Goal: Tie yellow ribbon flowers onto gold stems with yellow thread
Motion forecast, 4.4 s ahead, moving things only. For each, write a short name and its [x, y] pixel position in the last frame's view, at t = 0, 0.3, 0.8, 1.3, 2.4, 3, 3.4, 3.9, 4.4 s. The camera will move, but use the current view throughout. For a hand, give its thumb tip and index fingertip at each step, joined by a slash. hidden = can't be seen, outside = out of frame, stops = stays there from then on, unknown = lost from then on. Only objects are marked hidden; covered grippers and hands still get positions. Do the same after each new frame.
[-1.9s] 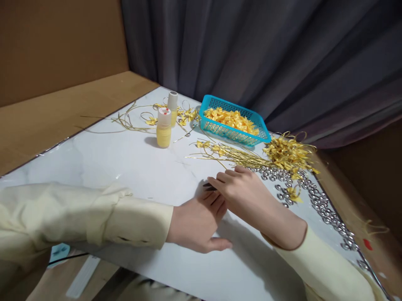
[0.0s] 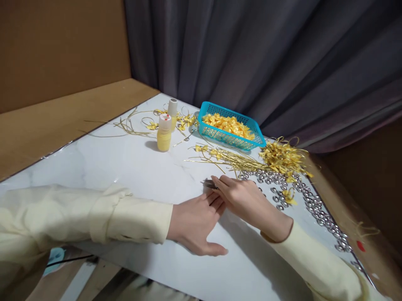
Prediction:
black thread snips: [212, 184] [211, 184] [312, 221] [319, 236] [309, 220] [300, 211] stops
thin gold stem: hidden hidden hidden [266, 227] [266, 227] [215, 225] [255, 248] [255, 267] [248, 276]
left hand: [228, 253]/[228, 206] [228, 254]/[230, 205] [226, 251]/[226, 202] [224, 248]/[221, 203] [203, 267]/[205, 208] [173, 268]/[202, 228] [156, 240]/[177, 199] [198, 253]/[208, 207] [207, 263]/[219, 213]
right hand: [221, 189]/[217, 187] [223, 190]/[214, 182] [293, 215]/[293, 216] [299, 233]/[302, 239] [300, 217]/[305, 215] [237, 235]/[232, 202] [230, 297]/[228, 250] outside/[244, 284] outside

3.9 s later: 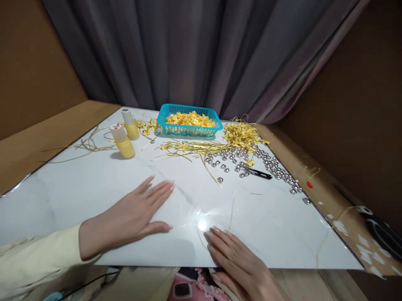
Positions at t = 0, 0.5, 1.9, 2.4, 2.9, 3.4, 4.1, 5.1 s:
black thread snips: [258, 173] [258, 173] [258, 173] [258, 173] [253, 170] [259, 219] [260, 219] [261, 223]
thin gold stem: [229, 229] [225, 238] [204, 240] [202, 240] [201, 240] [198, 241] [198, 241] [224, 215]
left hand: [171, 232]/[178, 193] [177, 236]/[186, 194] [258, 218]/[233, 237] [243, 205]/[231, 222] [236, 204]/[230, 219] [228, 206]/[228, 218] [228, 207]/[231, 217] [228, 215]/[235, 219]
right hand: [216, 271]/[204, 238] [214, 271]/[201, 255] [235, 204]/[228, 204] [246, 195]/[235, 195] [264, 176]/[257, 178] [266, 224]/[253, 209] [252, 221]/[247, 208] [252, 223]/[244, 212]

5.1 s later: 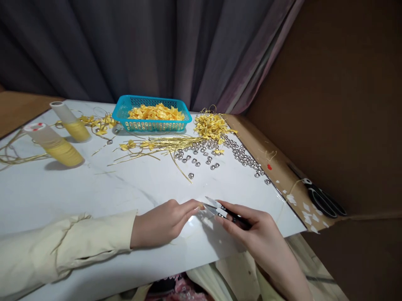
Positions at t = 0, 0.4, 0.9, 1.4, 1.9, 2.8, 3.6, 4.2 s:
black thread snips: [226, 214] [223, 212] [233, 212] [230, 216] [224, 212] [216, 212] [225, 195] [220, 194]
thin gold stem: [197, 210] [201, 211] [199, 212] [201, 213] [201, 213] [202, 215] [171, 243] [166, 244]
left hand: [196, 212]/[205, 213] [196, 214]/[204, 215] [197, 214]/[202, 215] [196, 214]/[202, 216] [196, 215]/[202, 217] [194, 217]/[198, 223] [199, 201]/[198, 215] [203, 205]/[201, 219]
right hand: [218, 216]/[213, 205] [217, 215]/[211, 203] [226, 216]/[220, 204] [223, 221]/[215, 209] [216, 217]/[210, 205] [216, 217]/[209, 198] [227, 197]/[225, 187] [208, 202]/[199, 201]

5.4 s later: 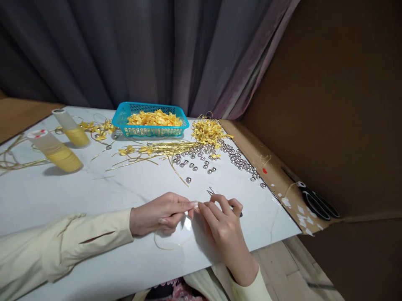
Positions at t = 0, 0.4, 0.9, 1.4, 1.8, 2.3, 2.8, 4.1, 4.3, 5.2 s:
thin gold stem: [163, 247] [163, 248] [177, 244] [177, 245] [177, 244] [176, 243] [176, 241] [176, 235] stops
left hand: [201, 201]/[191, 220] [200, 201]/[196, 216] [199, 210]/[202, 227] [196, 218]/[199, 229] [199, 212]/[200, 222] [199, 212]/[198, 221] [194, 213]/[197, 220] [191, 207]/[194, 213] [192, 206]/[191, 216] [192, 208]/[196, 211]
right hand: [204, 207]/[198, 209] [200, 214]/[197, 226] [208, 214]/[206, 231] [204, 212]/[204, 233] [201, 217]/[196, 212] [203, 213]/[202, 224] [201, 216]/[194, 214] [200, 208]/[193, 209] [202, 211]/[191, 211] [204, 212]/[193, 215]

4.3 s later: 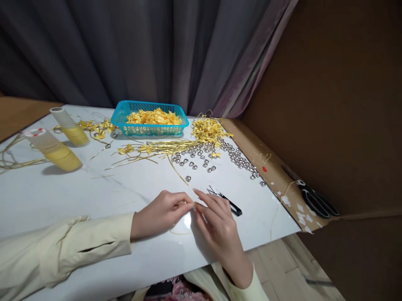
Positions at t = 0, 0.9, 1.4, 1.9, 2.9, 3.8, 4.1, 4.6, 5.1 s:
thin gold stem: [176, 233] [176, 232] [196, 211] [195, 211] [183, 232] [177, 232] stops
left hand: [192, 204]/[191, 214] [192, 206]/[196, 210] [182, 214]/[203, 203] [184, 217]/[201, 208] [193, 212]/[196, 217] [196, 211]/[192, 217] stops
right hand: [201, 210]/[191, 209] [204, 211]/[193, 213] [204, 211]/[194, 215] [203, 211]/[194, 216] [202, 211]/[195, 215] [200, 214]/[195, 218] [202, 214]/[196, 216] [204, 216]/[201, 221] [205, 214]/[198, 217]

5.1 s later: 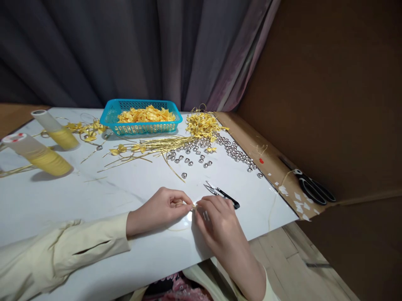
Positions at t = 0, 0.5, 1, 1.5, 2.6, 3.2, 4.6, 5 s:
thin gold stem: [174, 230] [174, 230] [171, 230] [172, 229] [171, 229] [173, 229] [193, 201] [200, 210]
left hand: [193, 207]/[191, 213] [193, 207]/[191, 213] [194, 204]/[190, 210] [194, 206]/[190, 212] [195, 205]/[191, 213] [193, 201]/[185, 210] [197, 194]/[187, 206] [188, 196]/[178, 211]
right hand: [201, 209]/[195, 213] [199, 209]/[193, 217] [202, 210]/[198, 213] [199, 209]/[193, 215] [188, 217]/[195, 203] [203, 208]/[207, 222] [168, 230]/[176, 219] [200, 202]/[199, 216]

